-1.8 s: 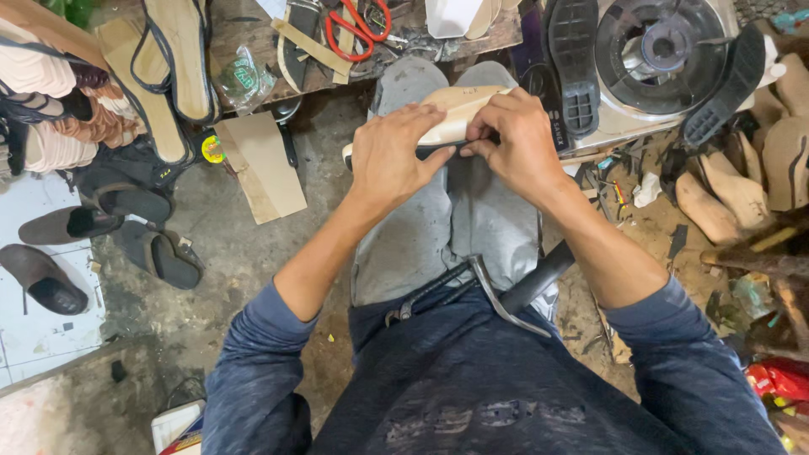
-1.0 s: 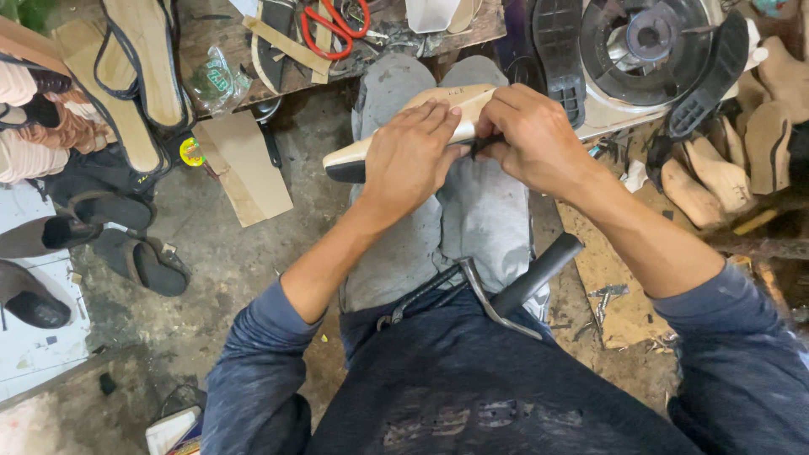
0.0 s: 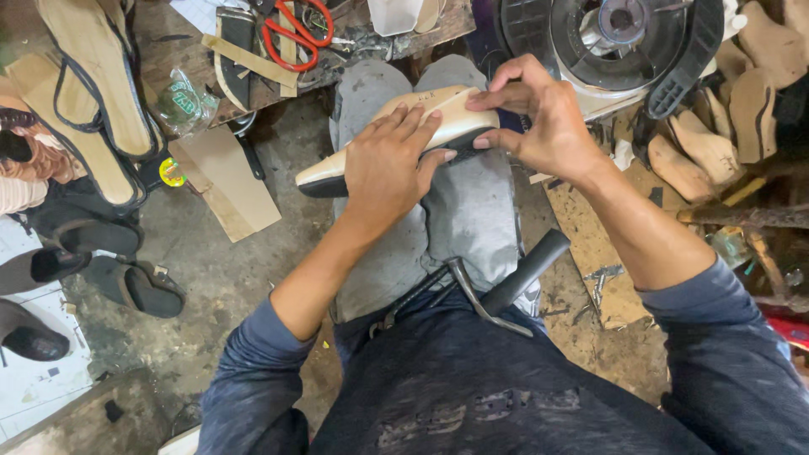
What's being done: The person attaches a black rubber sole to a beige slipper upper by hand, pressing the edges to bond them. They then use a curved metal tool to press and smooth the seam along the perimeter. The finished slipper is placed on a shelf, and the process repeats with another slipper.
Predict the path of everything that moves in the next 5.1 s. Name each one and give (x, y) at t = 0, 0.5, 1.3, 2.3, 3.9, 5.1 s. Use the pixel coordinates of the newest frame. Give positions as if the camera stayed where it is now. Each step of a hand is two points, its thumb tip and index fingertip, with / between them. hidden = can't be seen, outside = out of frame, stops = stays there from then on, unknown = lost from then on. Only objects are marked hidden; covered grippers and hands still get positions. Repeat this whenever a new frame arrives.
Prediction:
beige slipper with black sole on a wooden last: (404, 139) (406, 142) (398, 148) (388, 145) (457, 155) hidden
left hand: (451, 157)/(436, 115) (436, 169)/(437, 115) (395, 181)/(375, 132) (325, 176)/(327, 155) (308, 111)/(319, 51) (404, 147)/(414, 128)
right hand: (476, 144)/(498, 91) (463, 157)/(458, 113) (420, 185)/(399, 110) (403, 172)/(380, 114) (481, 184)/(454, 164) unknown

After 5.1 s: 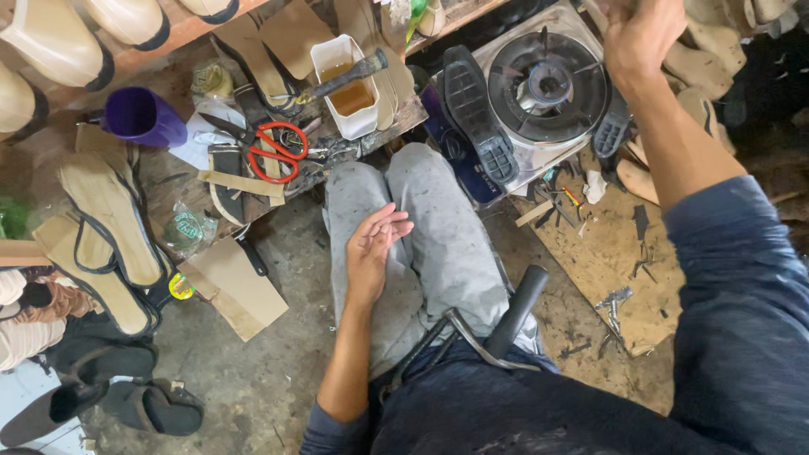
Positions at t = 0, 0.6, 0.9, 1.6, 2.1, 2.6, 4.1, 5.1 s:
beige slipper with black sole on a wooden last: hidden (632, 20) (606, 28) (654, 24) (592, 25) (520, 149) (394, 113) (350, 129)
left hand: (386, 226)/(393, 206) (384, 226)/(391, 206) (382, 226)/(388, 206) (386, 225)/(393, 205) (384, 226)/(390, 207) (421, 203)/(400, 171) (349, 176)/(314, 133) (291, 154)/(246, 132)

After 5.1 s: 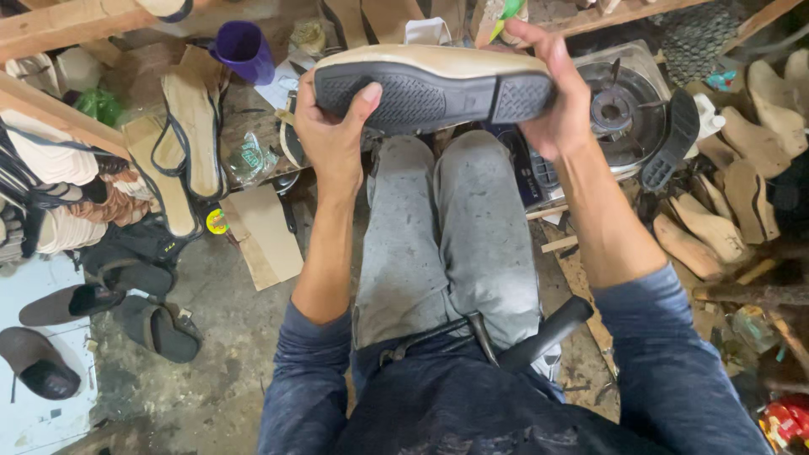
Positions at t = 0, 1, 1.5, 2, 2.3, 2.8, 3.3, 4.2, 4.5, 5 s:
beige slipper with black sole on a wooden last: (432, 88) (427, 227) (441, 276) (445, 273) (451, 269) (451, 269) (453, 265) (449, 263) (472, 176) (474, 201)
curved metal cobbler's hammer with black handle: (513, 356) (512, 341) (569, 281) (534, 249) (546, 227) (543, 232) (543, 217) (519, 162) (576, 168) (592, 255)
left hand: (376, 98)/(343, 70) (365, 166)/(423, 143) (431, 185)/(441, 195) (428, 166)/(463, 196) (435, 168)/(467, 201) (436, 168)/(467, 202) (442, 166)/(472, 200) (438, 160)/(468, 181) (473, 101)/(519, 117) (500, 133)/(539, 163)
right hand: (554, 53)/(510, 31) (532, 347)/(500, 325) (530, 280)/(542, 266) (512, 239)/(496, 230) (498, 236)/(490, 226) (494, 235)/(487, 223) (502, 209)/(495, 204) (484, 171)/(476, 167) (570, 176)/(558, 151) (567, 253)/(565, 225)

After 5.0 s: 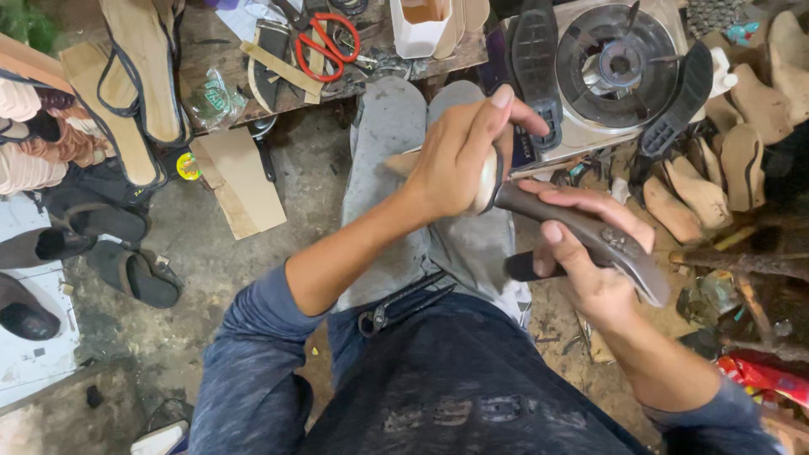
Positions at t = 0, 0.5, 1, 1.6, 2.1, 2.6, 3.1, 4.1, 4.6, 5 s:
beige slipper with black sole on a wooden last: (461, 171) (451, 194) (445, 200) (421, 211) (442, 192) (447, 182) (444, 183) (440, 192) (442, 190) (434, 197)
curved metal cobbler's hammer with black handle: (582, 234) (594, 267) (556, 262) (515, 297) (555, 308) (550, 287) (543, 267) (535, 205) (522, 166) (524, 185)
left hand: (496, 94)/(536, 130) (499, 152)/(533, 182) (492, 174)/(522, 197) (421, 219)/(417, 195) (456, 209)/(454, 199) (460, 219)/(451, 201) (460, 225)/(447, 202) (457, 236)/(442, 211) (457, 232)/(448, 206) (439, 221)/(444, 200)
right hand: (555, 233)/(557, 201) (532, 247)/(530, 220) (549, 235)/(536, 208) (506, 299)/(497, 274) (523, 292)/(517, 272) (523, 276)/(518, 265) (513, 255)/(512, 243) (500, 204)/(497, 202) (490, 164)/(491, 159) (495, 183)/(491, 171)

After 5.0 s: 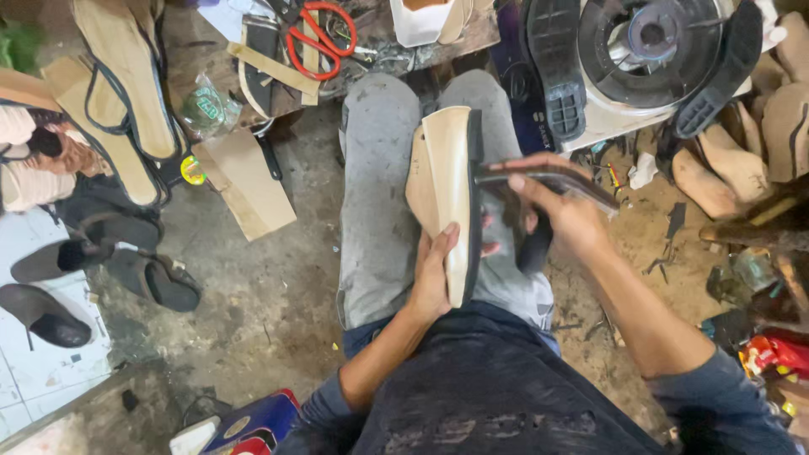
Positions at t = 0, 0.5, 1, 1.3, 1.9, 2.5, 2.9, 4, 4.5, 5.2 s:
beige slipper with black sole on a wooden last: (446, 200) (510, 164) outside (750, 14) (503, 134) (444, 194) (438, 167) (466, 65) (454, 67) (429, 242)
curved metal cobbler's hammer with black handle: (546, 187) (490, 304) (490, 304) (490, 304) (490, 304) (490, 304) (490, 304) (490, 304) (490, 304) (539, 297)
left hand: (453, 227)/(458, 201) (500, 240)/(489, 185) (430, 227)/(433, 198) (420, 228)/(423, 199) (445, 126)/(449, 92) (452, 185)/(449, 120) (422, 218)/(397, 103) (440, 103)/(449, 25) (413, 131)/(398, 36) (420, 243)/(422, 197)
right hand: (513, 183)/(508, 169) (512, 243)/(545, 157) (728, 44)/outside (742, 30)/(751, 23) (517, 221)/(559, 124) (492, 223)/(518, 128) (455, 191)/(471, 100) outside outside (555, 340)/(535, 309)

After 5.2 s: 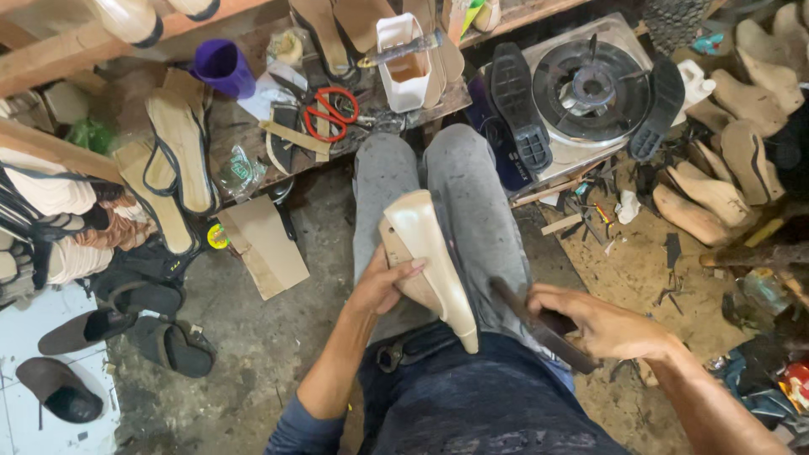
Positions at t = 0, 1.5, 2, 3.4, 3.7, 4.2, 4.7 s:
beige slipper with black sole on a wooden last: (427, 263) (432, 230) (435, 243) (437, 198) (436, 202) (426, 256) (441, 246)
curved metal cobbler's hammer with black handle: (546, 329) (550, 270) (537, 212) (581, 250) (545, 258) (541, 284) (564, 310)
left hand: (419, 262)/(419, 226) (440, 190)/(444, 179) (430, 181)/(442, 180) (452, 209)/(444, 205) (447, 212)/(441, 211) (406, 245)/(414, 236) (446, 267)/(439, 254)
right hand: (555, 347)/(532, 319) (489, 194)/(485, 188) (484, 173)/(474, 171) (536, 234)/(521, 215) (515, 207)/(492, 200) (514, 272)/(494, 264) (518, 289)/(505, 283)

